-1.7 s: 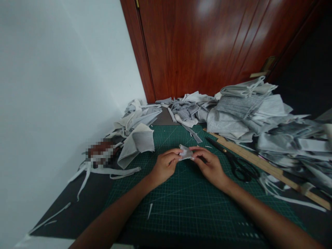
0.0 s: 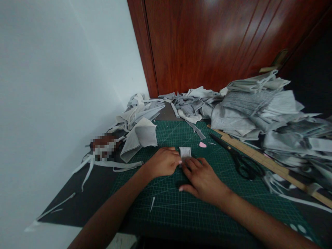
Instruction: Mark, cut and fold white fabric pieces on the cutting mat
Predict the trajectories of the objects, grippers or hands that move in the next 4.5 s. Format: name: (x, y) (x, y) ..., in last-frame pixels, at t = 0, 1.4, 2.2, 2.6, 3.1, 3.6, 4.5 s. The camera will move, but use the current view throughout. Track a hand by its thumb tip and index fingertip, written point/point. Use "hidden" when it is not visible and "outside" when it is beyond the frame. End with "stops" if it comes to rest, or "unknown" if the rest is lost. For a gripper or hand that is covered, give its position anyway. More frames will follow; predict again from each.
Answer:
small white fabric piece: (185, 154) (183, 161) (179, 158) (179, 157) (184, 162) (186, 163) (189, 161)
left hand: (180, 161)/(180, 166) (182, 159)/(183, 158) (172, 155)/(175, 154) (173, 154)/(178, 153) (182, 157)/(186, 161) (184, 165)/(186, 164) (187, 171)/(194, 172)
right hand: (178, 189)/(181, 166) (187, 200)/(181, 167) (187, 190)/(184, 167) (189, 188)/(182, 167) (192, 179)/(183, 168) (195, 171)/(188, 172) (204, 150)/(199, 147)

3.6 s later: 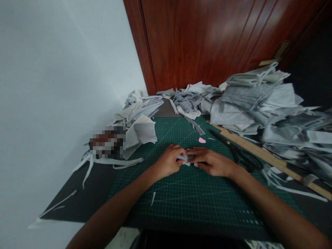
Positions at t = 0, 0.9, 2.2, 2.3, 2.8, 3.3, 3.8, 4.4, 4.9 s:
small white fabric piece: (185, 159) (188, 157) (184, 155) (185, 155) (185, 155) (181, 153) (184, 150) stops
wide wooden ruler: (273, 161) (273, 161) (268, 163) (272, 156) (234, 157) (213, 186) (205, 180) (207, 183) (210, 183)
left hand: (183, 161)/(185, 159) (186, 167)/(193, 167) (189, 186)/(194, 164) (188, 185)/(194, 164) (189, 186)/(194, 164) (191, 196)/(191, 161) (193, 192)/(193, 159) (195, 193)/(192, 160) (193, 193)/(189, 162)
right hand: (195, 166)/(188, 167) (203, 145)/(198, 143) (240, 146)/(245, 148) (241, 144)/(244, 145) (211, 143)/(207, 136) (191, 154)/(191, 156) (189, 158)/(187, 159) (187, 157)/(182, 149) (186, 161)/(180, 151)

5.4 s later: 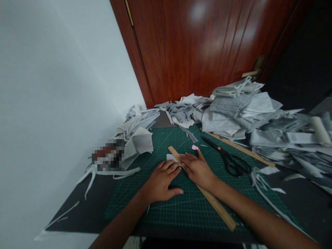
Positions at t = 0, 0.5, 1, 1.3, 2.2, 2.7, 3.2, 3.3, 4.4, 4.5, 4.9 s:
small white fabric piece: (173, 159) (174, 159) (177, 162) (183, 162) stops
wide wooden ruler: (199, 185) (199, 184) (191, 192) (187, 194) (184, 195) (183, 195) (179, 196) (182, 196) stops
left hand: (184, 195)/(183, 169) (178, 166)/(180, 164) (176, 161)/(182, 161) (176, 164)/(184, 163) (178, 164)/(181, 160) (178, 164)/(182, 160) (181, 165)/(183, 159) (182, 165)/(183, 159) (184, 167)/(183, 158) (184, 167)/(184, 158) (184, 174)/(184, 157)
right hand: (184, 165)/(177, 160) (192, 166)/(179, 161) (188, 168)/(180, 159) (187, 170)/(179, 162) (193, 170)/(181, 170) (184, 171)/(179, 161) (188, 169)/(180, 161) (188, 170)/(180, 161) (195, 150)/(192, 145) (195, 151)/(192, 145) (194, 152)/(190, 148)

